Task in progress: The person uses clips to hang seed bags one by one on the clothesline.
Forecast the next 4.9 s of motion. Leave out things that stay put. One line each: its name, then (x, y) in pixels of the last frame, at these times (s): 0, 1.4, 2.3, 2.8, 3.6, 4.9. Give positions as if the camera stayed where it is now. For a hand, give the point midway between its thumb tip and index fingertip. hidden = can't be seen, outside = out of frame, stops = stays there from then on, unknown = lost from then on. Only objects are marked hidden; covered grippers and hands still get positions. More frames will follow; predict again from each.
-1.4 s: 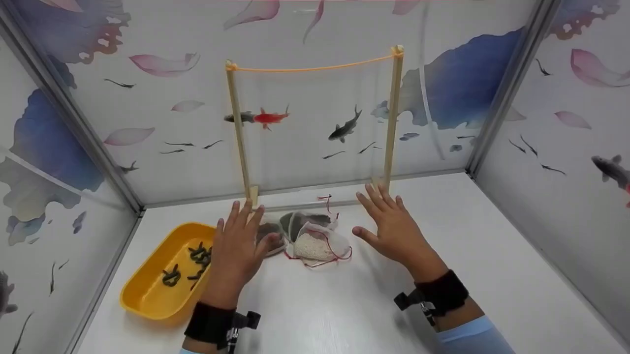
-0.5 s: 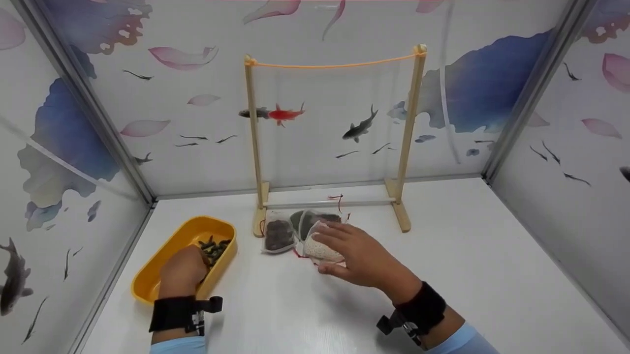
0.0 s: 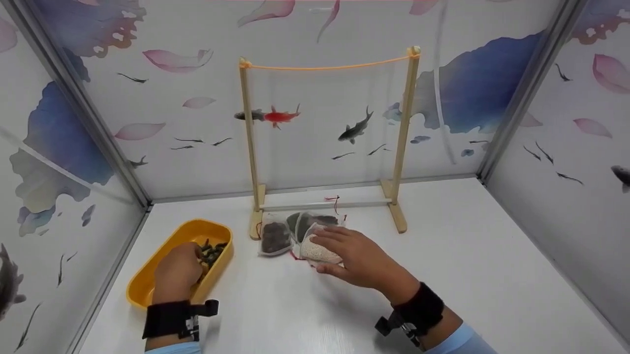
mesh bag of white seeds: (316, 247) (316, 247) (316, 247) (351, 246) (324, 194) (285, 107)
dark green clip: hidden (331, 226) (342, 211) (358, 205) (355, 150) (298, 75)
left hand: (207, 264) (334, 229) (336, 227) (347, 242) (320, 175) (283, 90)
right hand: (318, 253) (340, 233) (355, 216) (371, 207) (368, 151) (309, 68)

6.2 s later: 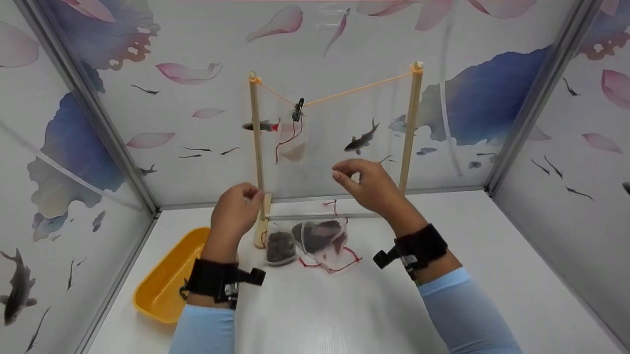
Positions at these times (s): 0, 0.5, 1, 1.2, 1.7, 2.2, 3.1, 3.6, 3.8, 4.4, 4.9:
dark green clip: hidden hidden hidden hidden hidden hidden (312, 238) (321, 237) (320, 237) (331, 223) (341, 220)
left hand: (268, 195) (225, 249) (220, 268) (217, 271) (204, 281) (204, 275) (317, 239) (325, 233) (324, 232) (299, 239) (280, 238)
right hand: (337, 174) (326, 233) (297, 280) (295, 284) (297, 281) (298, 280) (317, 245) (322, 237) (323, 234) (337, 227) (350, 220)

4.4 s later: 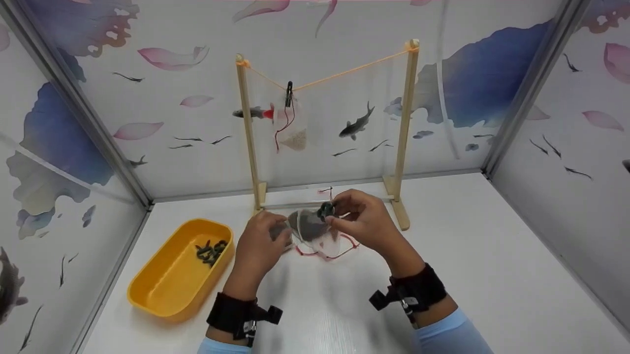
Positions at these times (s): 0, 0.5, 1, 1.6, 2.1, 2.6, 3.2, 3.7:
mesh bag of dark brown seeds: (279, 232) (281, 236) (282, 238) (286, 238) (284, 250) (290, 207) (309, 142) (313, 134)
dark green clip: (326, 210) (336, 207) (342, 206) (341, 206) (342, 206) (343, 187) (331, 89) (315, 89)
left hand: (294, 228) (276, 227) (277, 230) (284, 227) (286, 231) (293, 188) (310, 114) (311, 104)
right hand: (332, 214) (346, 206) (349, 205) (350, 205) (351, 204) (353, 183) (339, 86) (323, 80)

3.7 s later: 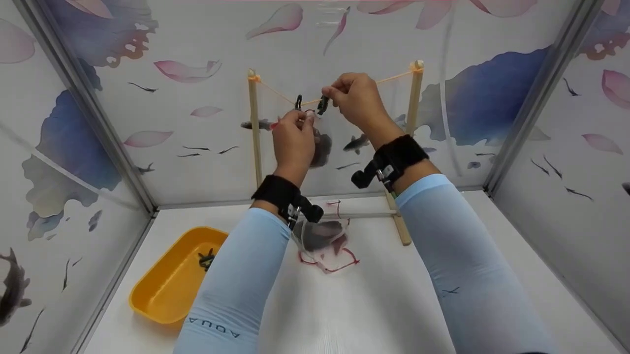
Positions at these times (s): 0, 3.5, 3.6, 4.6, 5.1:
dark green clip: hidden (215, 251) (215, 251) (311, 223) (312, 224)
right hand: (330, 96) (308, 261) (309, 260) (323, 232) (327, 229)

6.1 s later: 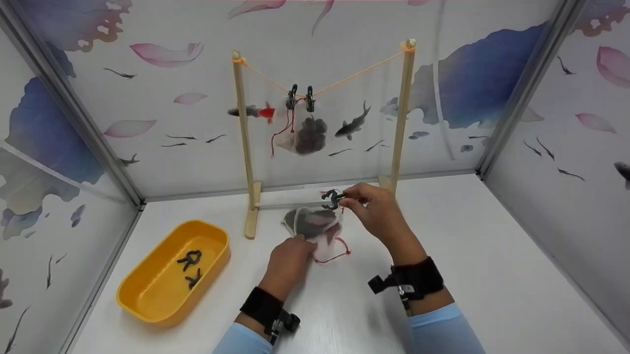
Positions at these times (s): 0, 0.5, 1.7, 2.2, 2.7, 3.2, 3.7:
mesh bag of reddish seeds: (326, 243) (328, 245) (259, 166) (259, 130) (267, 122) (272, 130) (275, 131)
dark green clip: (333, 200) (332, 199) (328, 151) (298, 83) (279, 84) (282, 92) (284, 93)
left hand: (317, 253) (317, 253) (255, 149) (255, 107) (266, 95) (268, 110) (254, 205)
right hand: (346, 200) (346, 200) (341, 148) (313, 82) (289, 78) (290, 88) (333, 150)

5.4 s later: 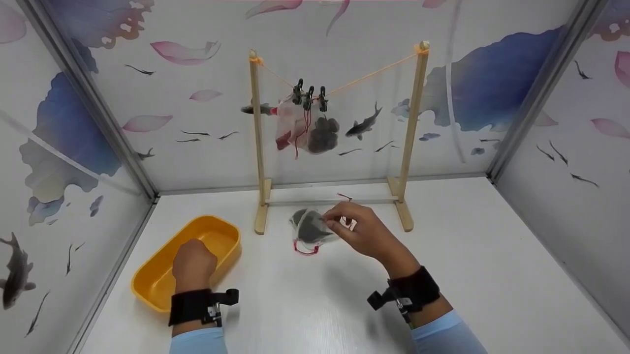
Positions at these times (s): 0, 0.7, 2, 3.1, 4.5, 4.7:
dark green clip: hidden (220, 251) (316, 210) (321, 220) (349, 202) (350, 202)
right hand: (329, 223) (332, 222) (322, 221) (333, 219) (361, 202) (362, 200)

